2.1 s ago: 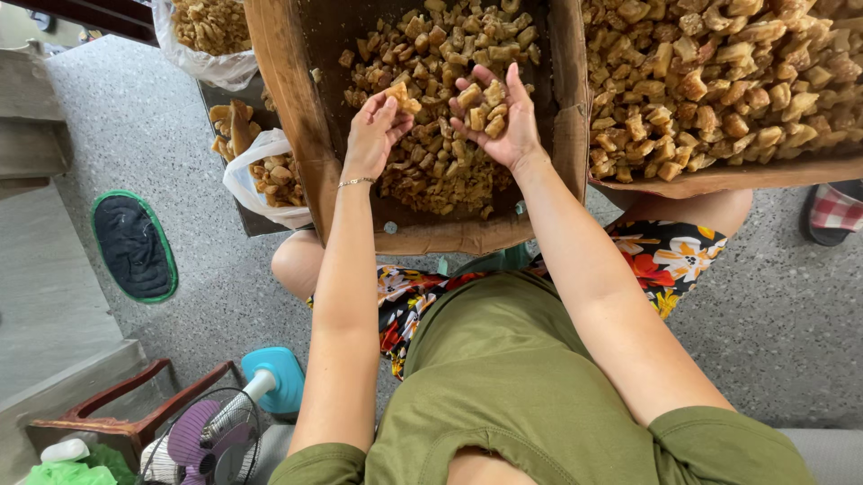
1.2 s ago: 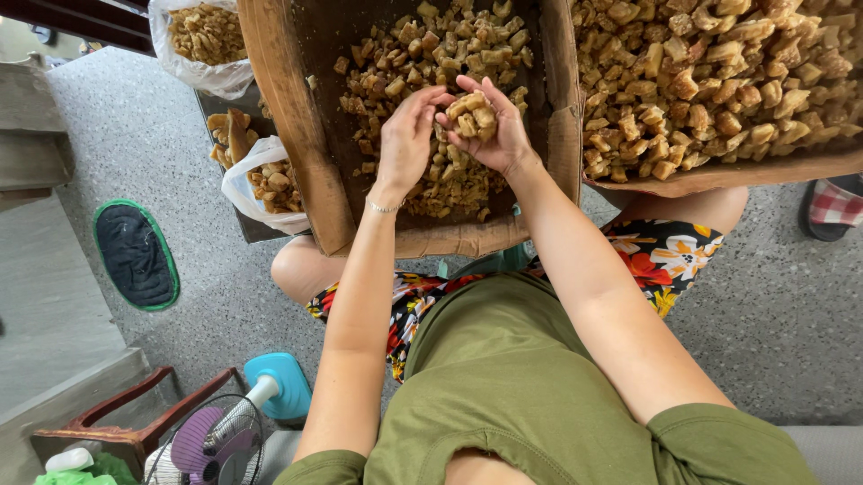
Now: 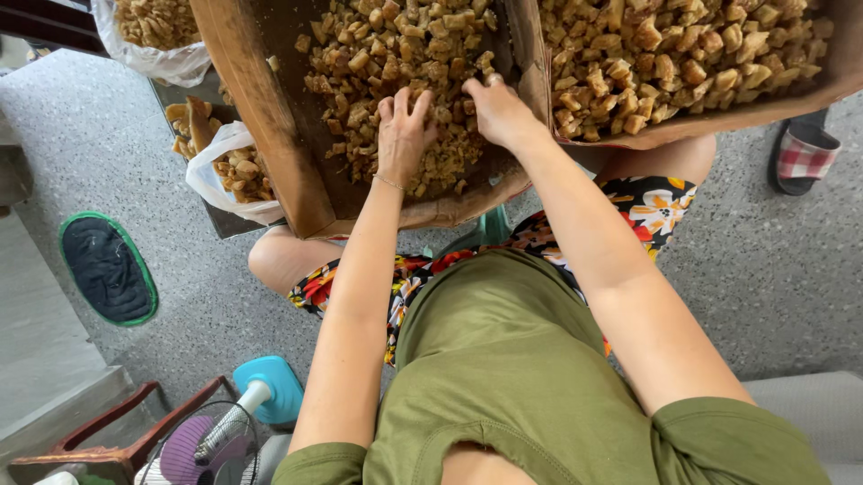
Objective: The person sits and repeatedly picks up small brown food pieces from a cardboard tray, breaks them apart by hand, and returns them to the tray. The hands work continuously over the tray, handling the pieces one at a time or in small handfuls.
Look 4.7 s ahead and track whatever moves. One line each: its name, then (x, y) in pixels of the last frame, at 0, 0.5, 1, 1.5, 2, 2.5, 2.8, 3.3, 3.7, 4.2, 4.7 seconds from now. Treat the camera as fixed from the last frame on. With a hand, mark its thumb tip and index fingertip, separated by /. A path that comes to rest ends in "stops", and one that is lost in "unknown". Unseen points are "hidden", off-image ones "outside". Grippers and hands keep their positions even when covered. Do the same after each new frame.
handful of brown fried food pieces: hidden (388, 109) (433, 104) (441, 108) (440, 104) (442, 101) (445, 99) (446, 102) (442, 105) (426, 114) (439, 107)
left hand: (431, 130)/(427, 91) (378, 103)/(379, 82) (426, 111)/(433, 83) (432, 82)/(435, 61) (389, 87)/(392, 71) (369, 84)/(400, 84) (378, 103)/(394, 88) (391, 100)/(405, 85) (406, 92)/(414, 78) (408, 94)/(407, 84) (386, 86)/(391, 77)
right hand: (487, 111)/(467, 87) (489, 99)/(474, 80) (463, 59)/(427, 67) (463, 61)/(419, 77) (464, 64)/(427, 69) (478, 59)/(432, 64) (475, 58)/(438, 64) (477, 58)/(433, 68) (466, 60)/(431, 71) (424, 95)/(414, 95) (455, 74)/(426, 76)

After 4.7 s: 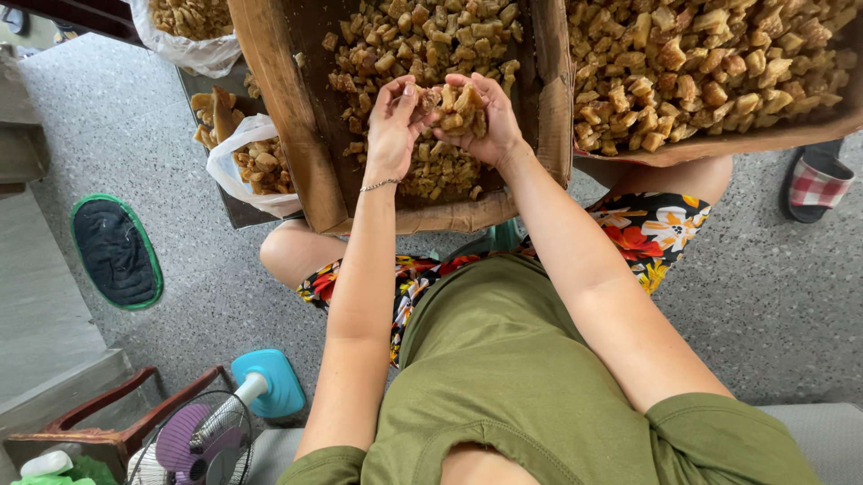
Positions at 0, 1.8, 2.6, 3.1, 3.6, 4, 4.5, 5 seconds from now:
handful of brown fried food pieces: hidden hidden hidden (440, 57) (458, 97) (443, 100) (434, 103) (434, 106)
left hand: (408, 86)/(413, 77) (392, 140)/(391, 126) (474, 35)/(488, 8) (457, 74)/(453, 36) (423, 91)/(406, 52) (445, 97)/(442, 85) (438, 100)/(439, 104) (436, 107)/(434, 105)
right hand: (477, 77)/(448, 78) outside (509, 96)/(525, 80) (496, 56)/(473, 59) (470, 69)/(452, 61) (458, 77)/(451, 94) (439, 88)/(433, 90) (442, 90)/(440, 91)

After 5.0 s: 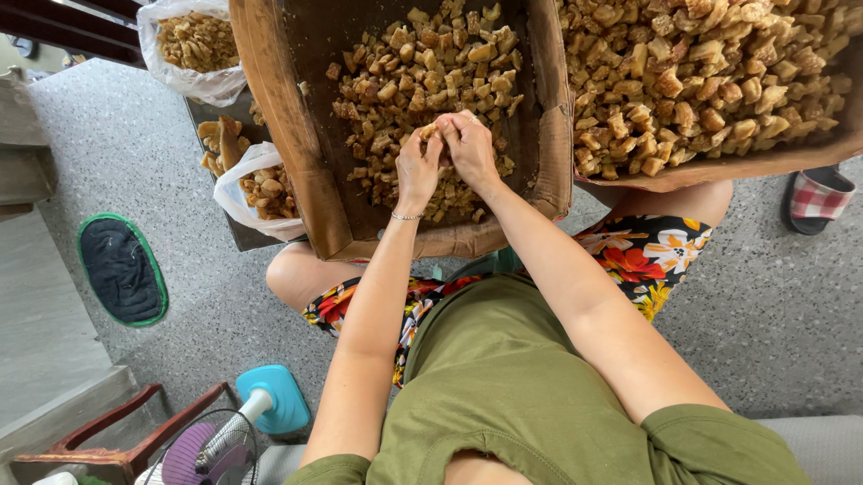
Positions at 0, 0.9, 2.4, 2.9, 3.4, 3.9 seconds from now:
handful of brown fried food pieces: (434, 133) (462, 128) (464, 128) (480, 119) (493, 112) (473, 117)
left hand: (436, 135)/(434, 132) (454, 146)/(453, 96) (435, 121)/(446, 99) (407, 117)/(409, 80) (423, 122)/(437, 97) (428, 122)/(439, 106)
right hand: (441, 119)/(440, 119) (477, 98)/(456, 89) (494, 83)/(453, 81) (493, 88)/(476, 88) (517, 81)/(498, 79) (501, 85)/(468, 85)

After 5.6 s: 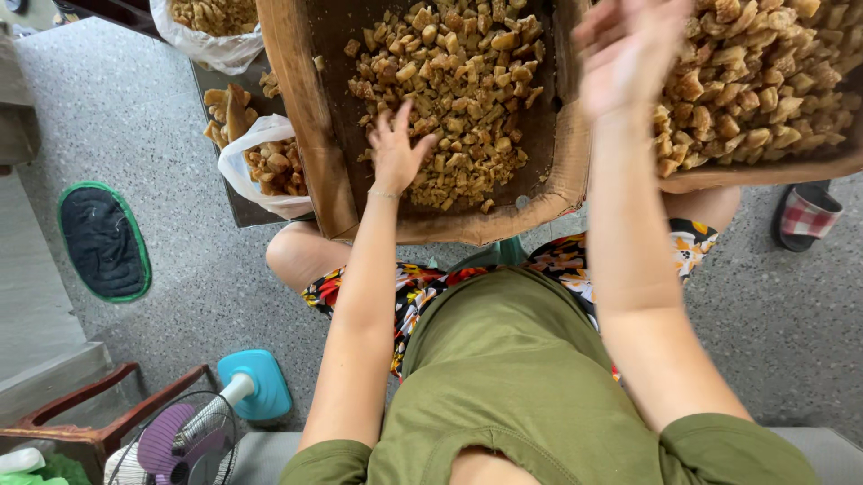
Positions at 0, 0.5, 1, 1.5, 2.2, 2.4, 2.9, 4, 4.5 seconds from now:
handful of brown fried food pieces: hidden hidden (422, 110) (466, 125) (480, 114) (488, 110) (476, 120) (488, 116) (498, 114)
left hand: (433, 138)/(410, 105) (425, 138)/(419, 107) (406, 77)/(431, 87) (451, 89)/(458, 76) (440, 135)/(442, 115) (443, 142)/(443, 120) (437, 111)/(446, 108) (444, 111)/(442, 87) (427, 147)/(432, 130)
right hand: outside (486, 102)/(482, 96) (493, 88)/(464, 89) (507, 83)/(458, 87) (496, 83)/(474, 79) (507, 80)/(486, 78) (502, 82)/(473, 89) (506, 80)/(486, 81) (510, 84)/(499, 84)

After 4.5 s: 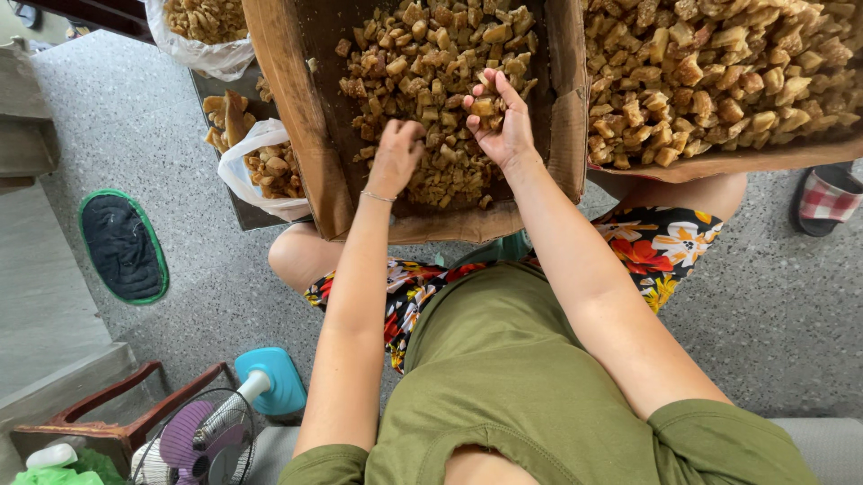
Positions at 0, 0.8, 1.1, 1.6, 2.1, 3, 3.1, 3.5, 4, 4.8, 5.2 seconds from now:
handful of brown fried food pieces: (488, 106) (476, 106) (475, 111) (596, 12) hidden hidden hidden hidden hidden hidden hidden
left hand: (420, 143)/(424, 126) (443, 74)/(451, 62) (393, 127)/(388, 110) (410, 186)/(374, 139) (410, 126)/(402, 99) (345, 131)/(340, 118) (355, 151)/(340, 128) (381, 130)/(362, 111) (402, 115)/(396, 103) (434, 121)/(420, 78) (425, 91)/(423, 62)
right hand: (498, 74)/(488, 75) (501, 70)/(465, 76) (495, 71)/(475, 78) outside unknown

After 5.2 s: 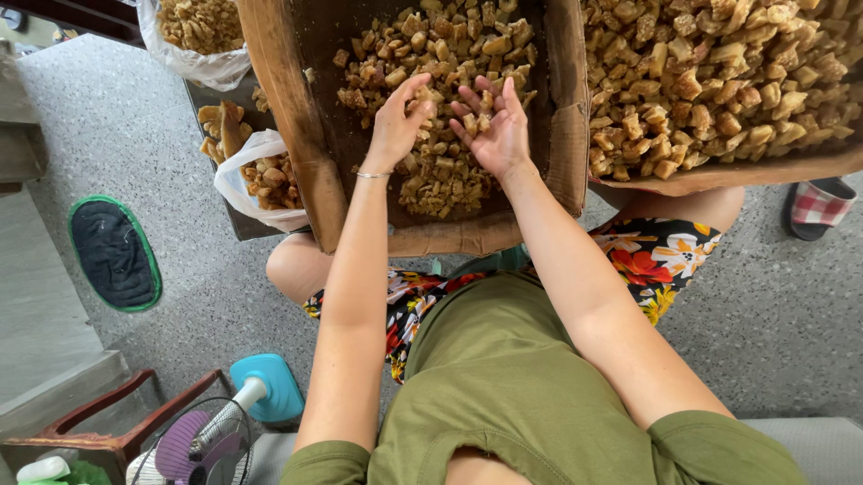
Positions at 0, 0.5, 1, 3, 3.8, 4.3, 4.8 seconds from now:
handful of brown fried food pieces: hidden hidden hidden hidden (477, 83) (463, 109) (476, 121)
small clump of brown fried food pieces: hidden hidden hidden hidden hidden (408, 107) (451, 120)
left hand: (429, 101)/(428, 72) (466, 95)/(481, 82) (456, 118)/(455, 105) (485, 123)/(469, 64) (440, 113)/(444, 86) (415, 119)/(411, 89) (459, 134)/(462, 79)
right hand: (514, 79)/(481, 79) (509, 80)/(468, 84) (503, 88)/(463, 75) unknown

